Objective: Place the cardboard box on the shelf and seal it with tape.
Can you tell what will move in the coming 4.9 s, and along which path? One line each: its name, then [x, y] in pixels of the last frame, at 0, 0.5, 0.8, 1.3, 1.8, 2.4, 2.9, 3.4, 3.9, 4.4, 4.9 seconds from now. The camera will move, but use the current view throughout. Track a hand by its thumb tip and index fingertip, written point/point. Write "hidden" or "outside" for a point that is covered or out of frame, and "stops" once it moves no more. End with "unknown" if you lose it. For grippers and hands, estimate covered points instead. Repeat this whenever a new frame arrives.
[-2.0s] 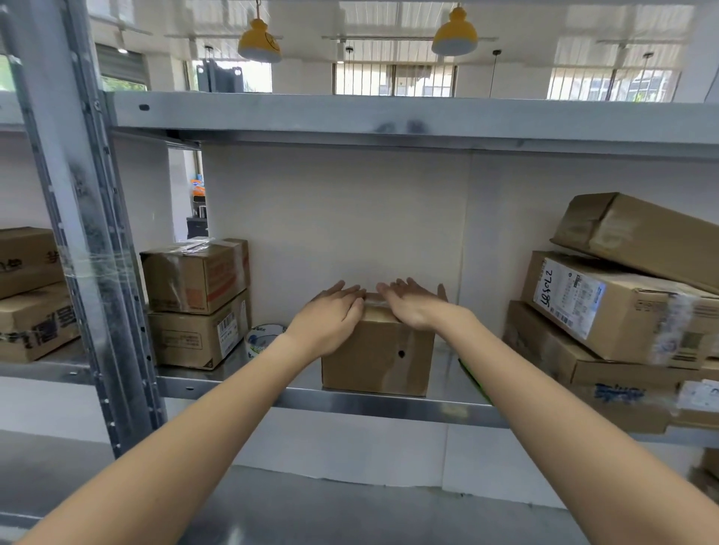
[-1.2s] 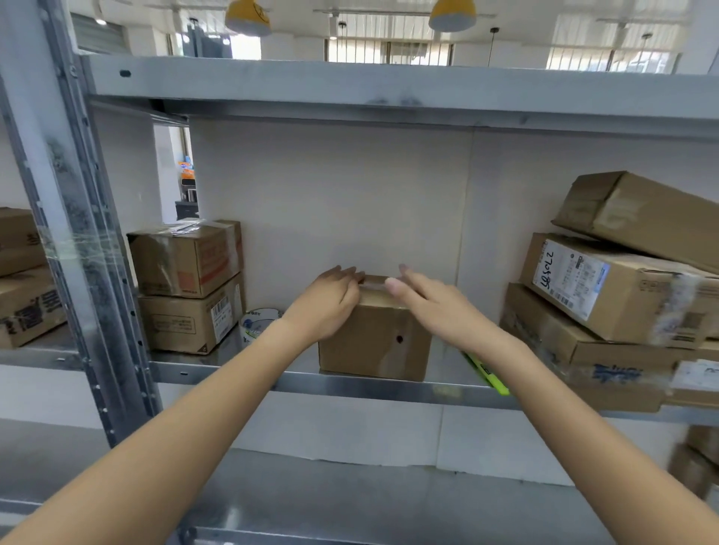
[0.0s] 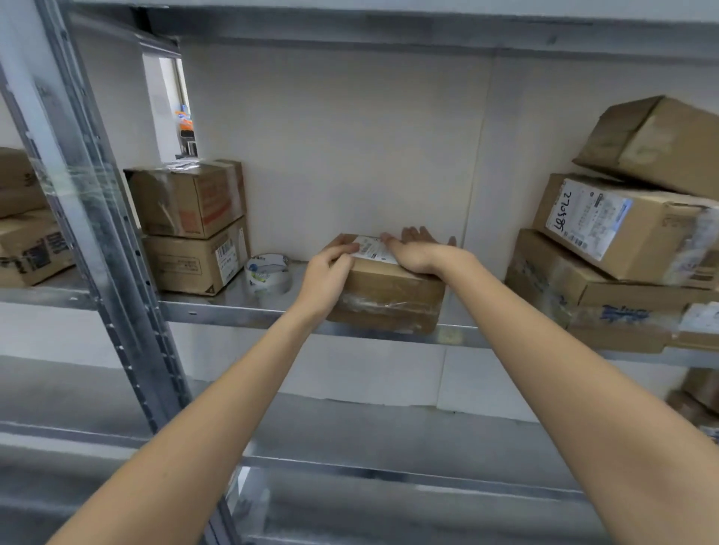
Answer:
small cardboard box with white shipping label: [386, 285] [384, 286] [396, 266] [370, 275] [372, 283] [369, 277] [375, 287] [363, 382] [337, 436] [298, 406] [279, 410]
left hand: [349, 255]/[363, 244] [346, 260]/[361, 247] [355, 260]/[321, 214] [340, 227]/[341, 222] [341, 234]/[342, 230] [337, 234]/[340, 228] [309, 238]/[316, 248] [275, 334]/[299, 317] [289, 400]/[304, 399] [260, 392]/[274, 391] [241, 400]/[254, 403]
right hand: [380, 233]/[403, 229] [379, 258]/[395, 251] [429, 237]/[433, 253] [420, 217]/[435, 208] [352, 218]/[389, 223] [396, 220]/[416, 214] [413, 267]/[430, 252] [413, 395]/[423, 337] [377, 432]/[383, 414] [322, 417]/[327, 412] [298, 430]/[308, 411]

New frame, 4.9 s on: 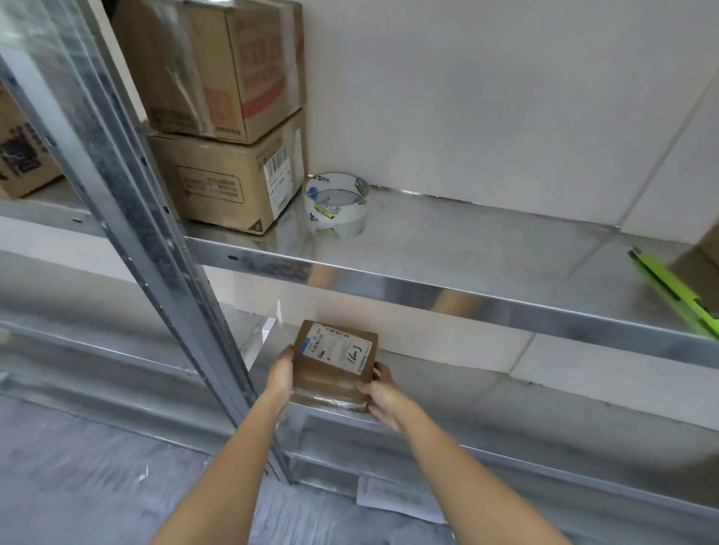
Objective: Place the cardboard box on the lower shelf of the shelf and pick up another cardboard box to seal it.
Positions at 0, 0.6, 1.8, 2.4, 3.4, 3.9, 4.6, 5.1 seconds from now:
small cardboard box with white shipping label: [334, 364] [348, 397] stops
cardboard box with red print: [216, 65] [216, 65] [231, 59] [506, 60] [645, 240] [627, 259] [711, 305] outside
left hand: [291, 349]/[305, 350] [290, 303]/[304, 321] [236, 81]/[179, 61] [403, 0]/[386, 57] [508, 175]/[502, 154] [472, 162]/[478, 184] [514, 170]/[490, 203] [403, 170]/[390, 164]
right hand: [356, 390]/[365, 366] [316, 355]/[329, 363] outside/[283, 38] outside/[526, 44] [637, 200]/[634, 195] [622, 195]/[596, 206] [640, 194]/[619, 222] [676, 193]/[645, 220]

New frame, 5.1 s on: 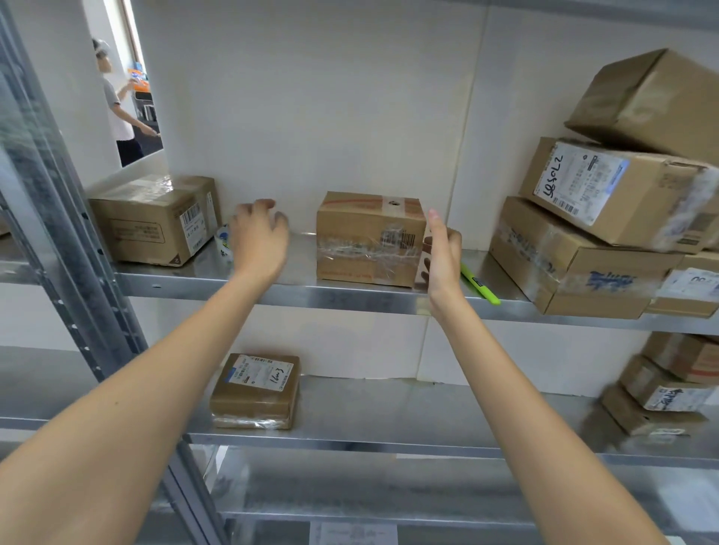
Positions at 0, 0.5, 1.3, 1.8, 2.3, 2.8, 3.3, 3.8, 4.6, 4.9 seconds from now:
cardboard box with red print: [371, 239] [371, 239] [371, 239] [371, 239] [371, 239] [371, 239] [371, 239] [371, 239] [370, 216] [367, 212]
roll of clear tape: [227, 243] [255, 225] [402, 147] [409, 170] [418, 192] [414, 243] [404, 236] [403, 242] [398, 240] [394, 234]
left hand: [279, 212]/[274, 210] [263, 230]/[259, 227] [410, 151]/[415, 160] [418, 180]/[415, 194] [434, 206]/[430, 238] [435, 245]/[433, 295] [411, 226]/[426, 276] [413, 230]/[427, 277] [411, 249]/[400, 257] [428, 249]/[387, 226]
right hand: [429, 213]/[427, 231] [435, 210]/[428, 224] [395, 126]/[388, 142] [401, 126]/[409, 145] [422, 133]/[425, 133] [433, 108]/[432, 110] [400, 149]/[403, 152] [391, 177]/[395, 176] [393, 217]/[396, 213] [399, 216]/[395, 211]

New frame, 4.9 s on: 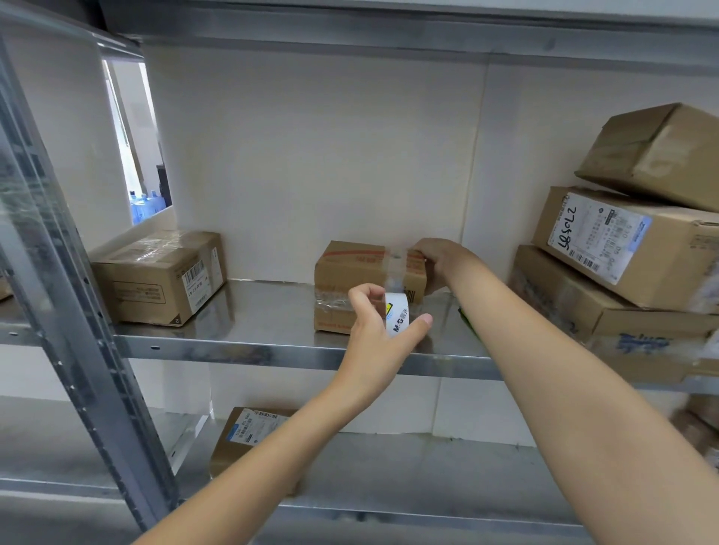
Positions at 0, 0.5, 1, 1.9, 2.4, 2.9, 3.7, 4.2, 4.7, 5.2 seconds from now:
cardboard box with red print: [368, 281] [371, 288] [383, 289] [378, 289] [369, 290] [394, 283] [388, 294] [384, 289] [378, 283] [361, 285]
roll of clear tape: [395, 316] [392, 327] [332, 317] [327, 317] [326, 318] [337, 256] [374, 241] [353, 241] [299, 276] [299, 288]
left hand: [436, 315]/[392, 289] [409, 297]/[380, 246] [354, 292]/[368, 259] [353, 304]/[374, 255] [360, 306]/[365, 252] [342, 248]/[331, 222] [379, 233]/[373, 230] [354, 214]/[353, 210] [299, 255]/[317, 242] [286, 269]/[311, 259]
right hand: [407, 266]/[402, 261] [402, 238]/[400, 243] [409, 252]/[408, 272] [364, 279]/[368, 257] [360, 288]/[370, 239] [390, 257]/[420, 264] [354, 296]/[376, 263] [354, 290]/[387, 267] [353, 292]/[389, 264] [324, 298]/[381, 276]

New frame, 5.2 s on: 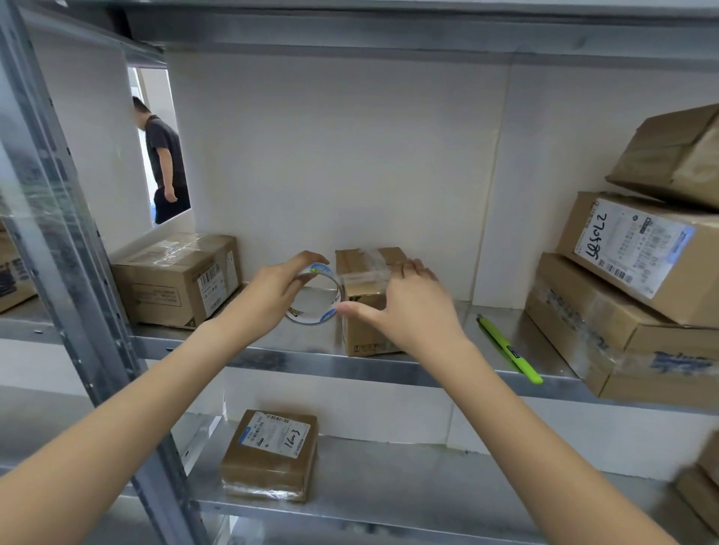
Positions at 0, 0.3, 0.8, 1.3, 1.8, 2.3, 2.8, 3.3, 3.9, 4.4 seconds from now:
cardboard box with red print: [374, 299] [376, 298] [382, 294] [386, 295] [413, 296] [434, 311] [430, 306] [430, 305] [427, 307] [424, 305]
roll of clear tape: [312, 293] [313, 293] [309, 296] [323, 286] [419, 228] [456, 241] [438, 240] [398, 241] [378, 246] [363, 275]
left hand: [300, 274]/[325, 264] [303, 273]/[325, 265] [301, 276]/[319, 270] [318, 281]/[315, 267] [399, 232]/[407, 233] [422, 246]/[434, 247] [404, 249]/[421, 237] [360, 238]/[385, 222] [376, 252]/[355, 232] [365, 287]/[364, 280]
right hand: [337, 305]/[396, 283] [341, 297]/[378, 282] [344, 301]/[343, 294] [349, 299]/[422, 268] [427, 265]/[429, 297] [452, 276]/[449, 262] [453, 268]/[446, 276] [449, 265]/[447, 260] [389, 300]/[431, 254] [392, 295]/[424, 254]

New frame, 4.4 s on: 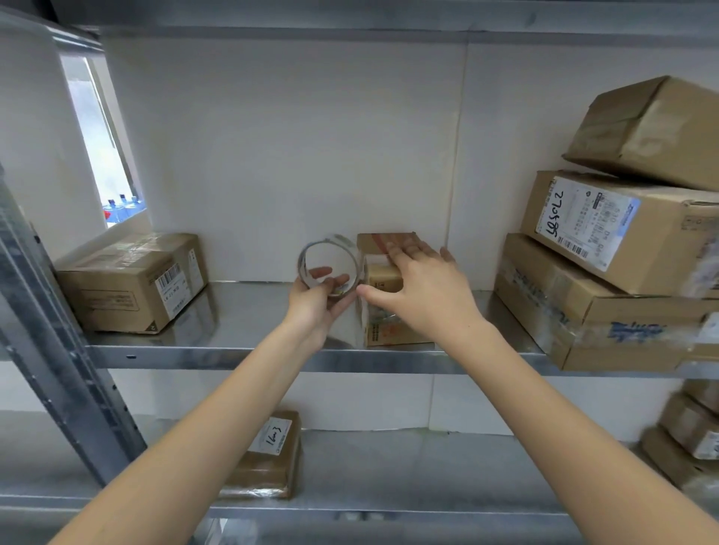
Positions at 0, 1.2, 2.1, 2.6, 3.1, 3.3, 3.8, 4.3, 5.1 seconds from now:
roll of clear tape: [330, 266] [428, 234] [393, 235] [338, 283] [334, 287] [335, 288] [342, 254] [358, 237] [379, 232]
left hand: [333, 278]/[332, 271] [417, 221]/[416, 226] [399, 188]/[397, 213] [339, 237]/[346, 266] [337, 240]/[329, 271] [340, 239]/[340, 270] [378, 212]/[345, 230] [392, 208]/[385, 227] [418, 226]/[404, 253]
right hand: [358, 285]/[390, 241] [436, 265]/[422, 254] [431, 265]/[422, 269] [429, 262]/[423, 256] [363, 290]/[382, 258] [363, 289]/[366, 256] [396, 251]/[392, 241] [421, 257]/[403, 268] [465, 254]/[439, 292]

